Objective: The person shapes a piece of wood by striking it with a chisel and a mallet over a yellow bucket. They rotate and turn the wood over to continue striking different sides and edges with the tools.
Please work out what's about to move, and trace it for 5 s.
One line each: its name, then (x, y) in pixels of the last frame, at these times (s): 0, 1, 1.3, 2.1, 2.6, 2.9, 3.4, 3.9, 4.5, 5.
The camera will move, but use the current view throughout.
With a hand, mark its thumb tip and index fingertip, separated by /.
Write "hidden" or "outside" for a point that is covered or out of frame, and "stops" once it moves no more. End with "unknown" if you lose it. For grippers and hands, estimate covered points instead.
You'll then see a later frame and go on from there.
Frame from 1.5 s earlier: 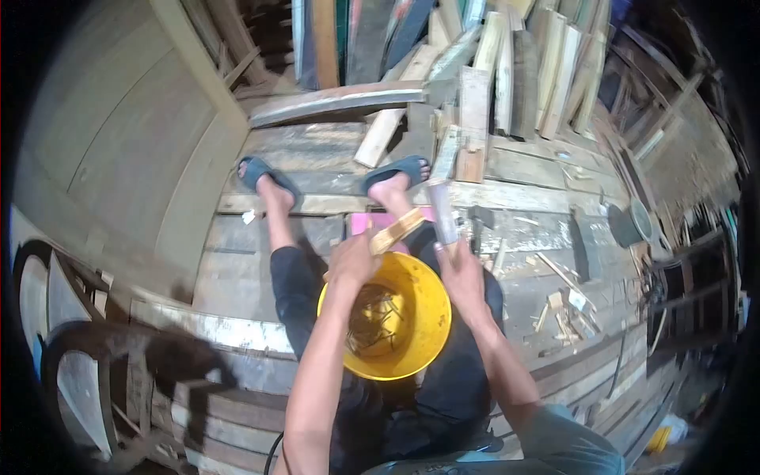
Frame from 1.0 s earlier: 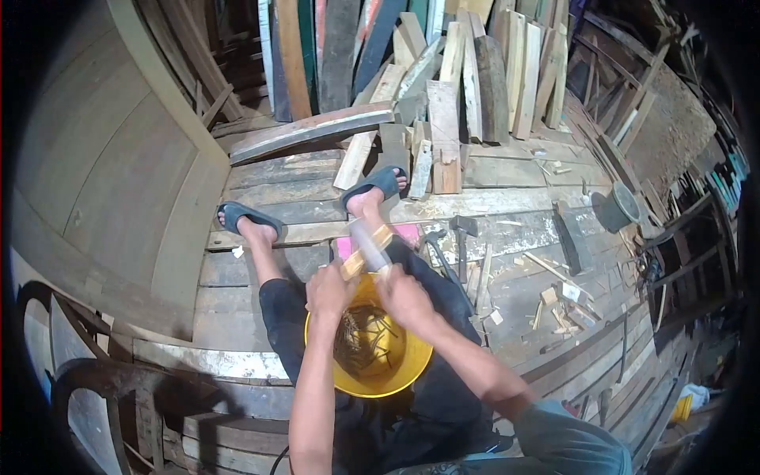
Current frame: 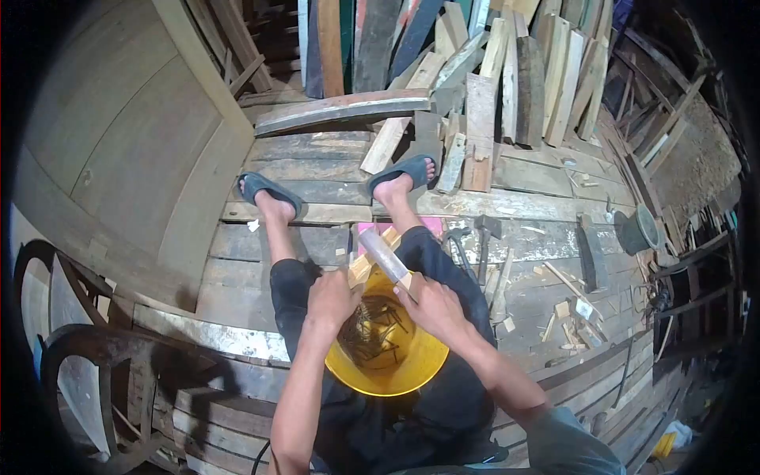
wooden tool wrapped in gray sandpaper: (391, 264) (385, 287) (405, 256) (391, 264) (399, 260) (378, 278) (375, 283) (374, 285) (392, 266) (388, 271)
right hand: (400, 291)/(416, 289) (391, 306)/(407, 304) (394, 295)/(410, 293) (388, 294)/(404, 291) (395, 289)/(407, 289) (386, 294)/(400, 295) (383, 298)/(397, 295) (380, 301)/(396, 296) (390, 297)/(404, 295) (392, 300)/(407, 295)

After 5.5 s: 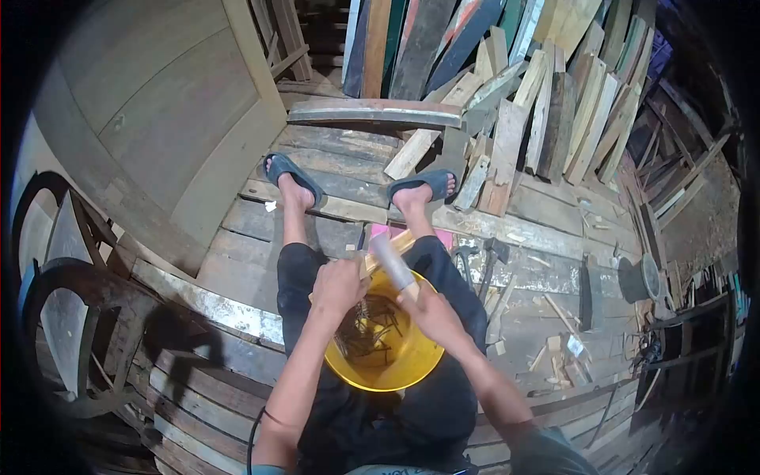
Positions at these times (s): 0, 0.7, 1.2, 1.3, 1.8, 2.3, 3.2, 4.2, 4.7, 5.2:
wooden tool wrapped in gray sandpaper: (398, 271) (423, 258) (424, 241) (423, 241) (426, 245) (426, 244) (460, 213) hidden hidden hidden
left hand: (365, 283)/(356, 266) (367, 283)/(357, 268) (368, 283)/(359, 268) (367, 283)/(358, 268) (366, 282)/(360, 267) (366, 281)/(358, 267) (363, 278)/(359, 264) (386, 255)/(379, 255) (398, 254)/(383, 253) (401, 265)/(379, 263)
right hand: (403, 297)/(418, 292) (447, 259)/(437, 244) (442, 241)/(439, 225) (442, 241)/(439, 223) (447, 234)/(435, 212) (446, 238)/(433, 215) (468, 227)/(463, 205) (387, 258)/(382, 229) (329, 260)/(321, 235) (338, 261)/(327, 235)

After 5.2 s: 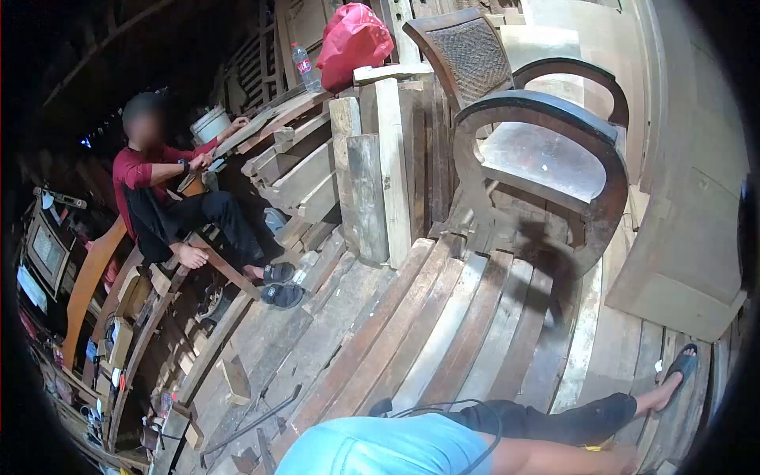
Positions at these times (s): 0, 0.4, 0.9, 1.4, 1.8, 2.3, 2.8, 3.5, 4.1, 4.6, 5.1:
pale wooden stick: hidden hidden outside (612, 457) (625, 455) (607, 450) (604, 452) (601, 446) (605, 449) stops
wooden tool wrapped in gray sandpaper: hidden hidden outside outside outside (611, 467) outside outside (623, 469) (627, 464) (606, 460)
left hand: outside outside outside/(631, 442) (594, 473)/(614, 451) (607, 460)/(623, 446) (588, 451)/(604, 435) (581, 448)/(588, 435) stops
right hand: (637, 447)/(653, 432) outside/(642, 469) outside (543, 474)/outside outside outside outside outside outside outside outside

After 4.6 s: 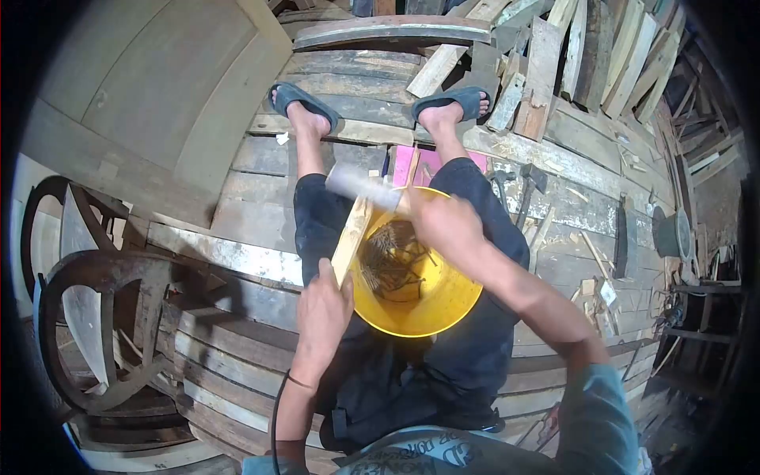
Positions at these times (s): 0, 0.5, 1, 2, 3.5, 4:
wooden tool wrapped in gray sandpaper: (378, 192) (363, 239) (368, 227) (367, 231) (376, 253) (434, 183)
left hand: (348, 278)/(330, 279) (347, 277)/(328, 276) (349, 286)/(324, 275) (348, 305)/(325, 285) (331, 258)/(322, 253) (332, 250)/(331, 263)
right hand: (422, 217)/(414, 202) (409, 240)/(404, 227) (400, 257)/(404, 234) (391, 271)/(400, 247) (399, 277)/(414, 262) (449, 214)/(467, 212)

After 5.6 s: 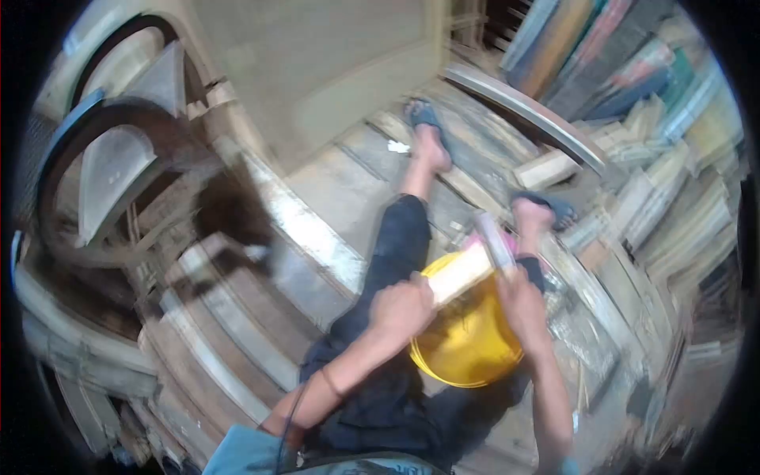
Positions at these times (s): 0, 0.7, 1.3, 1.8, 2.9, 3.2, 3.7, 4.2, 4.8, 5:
pale wooden stick: (446, 281) (454, 282) (448, 283) (449, 285) (456, 272) (458, 272) (467, 270) stops
wooden tool wrapped in gray sandpaper: (499, 251) (494, 277) (516, 255) (502, 269) (500, 261) (501, 262) (518, 259) (516, 255) (501, 267) (521, 255)
left hand: (425, 288)/(414, 291) (438, 286)/(431, 292) (436, 291)/(427, 296) (428, 286)/(416, 290) (438, 266)/(427, 264) (440, 265)/(428, 276) stops
right hand: (500, 282)/(511, 282) (486, 319)/(507, 291) (500, 292)/(512, 278) (493, 309)/(506, 299) (491, 298)/(504, 296) (495, 297)/(509, 296) (501, 293)/(515, 292) (495, 299)/(508, 293) stops

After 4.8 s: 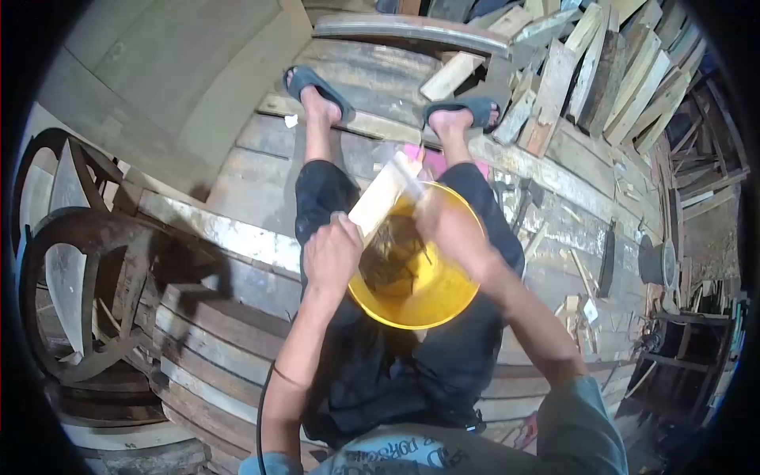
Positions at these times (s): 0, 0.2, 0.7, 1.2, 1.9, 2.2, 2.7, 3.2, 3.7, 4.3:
wooden tool wrapped in gray sandpaper: (411, 186) (425, 164) (427, 159) (419, 181) (398, 218) (383, 222) (383, 218) (386, 216) (401, 185) (379, 212)
left hand: (345, 218)/(342, 232) (346, 217)/(342, 231) (345, 219)/(341, 233) (371, 220)/(366, 224) (358, 226)/(351, 234) (346, 216)/(342, 229) stops
right hand: (418, 219)/(431, 211) (419, 221)/(433, 212) (426, 201)/(441, 194) (420, 230)/(434, 200) (418, 231)/(431, 220) (408, 239)/(423, 220) (413, 225)/(425, 212) (416, 224)/(429, 212) (423, 212)/(433, 200) (406, 237)/(415, 225)

